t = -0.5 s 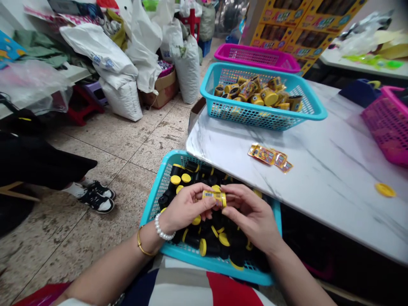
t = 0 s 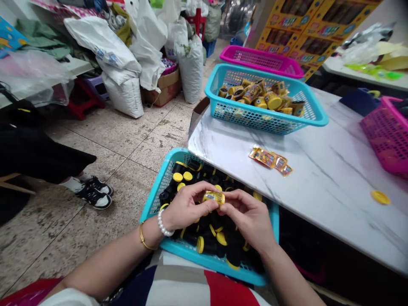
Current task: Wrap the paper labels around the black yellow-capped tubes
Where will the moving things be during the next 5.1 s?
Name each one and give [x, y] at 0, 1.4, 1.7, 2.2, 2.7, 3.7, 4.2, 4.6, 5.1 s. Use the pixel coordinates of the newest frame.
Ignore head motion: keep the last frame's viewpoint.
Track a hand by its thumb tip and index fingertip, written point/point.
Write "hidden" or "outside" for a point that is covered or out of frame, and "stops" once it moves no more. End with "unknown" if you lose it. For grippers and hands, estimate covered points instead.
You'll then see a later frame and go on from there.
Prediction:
colorful yellow paper label: hidden hidden hidden hidden [257, 151] [212, 193] [212, 206] [210, 194] [212, 199]
colorful yellow paper label: hidden hidden hidden hidden hidden [213, 196] [217, 215] [245, 168] [246, 168]
left hand: [221, 202]/[221, 194] [206, 202]/[205, 204] [205, 199]/[204, 199] [207, 194]/[205, 194] [218, 201]/[216, 201] [215, 190]/[212, 196] [207, 198]/[200, 213] [202, 192]/[196, 203] [196, 187]/[196, 200]
right hand: [221, 204]/[222, 196] [309, 103]/[318, 92] [228, 193]/[219, 188] [251, 174]/[246, 172] [266, 159]/[264, 152] [218, 203]/[217, 197] [214, 199]/[222, 215] [250, 161]/[257, 156] [218, 192]/[220, 203]

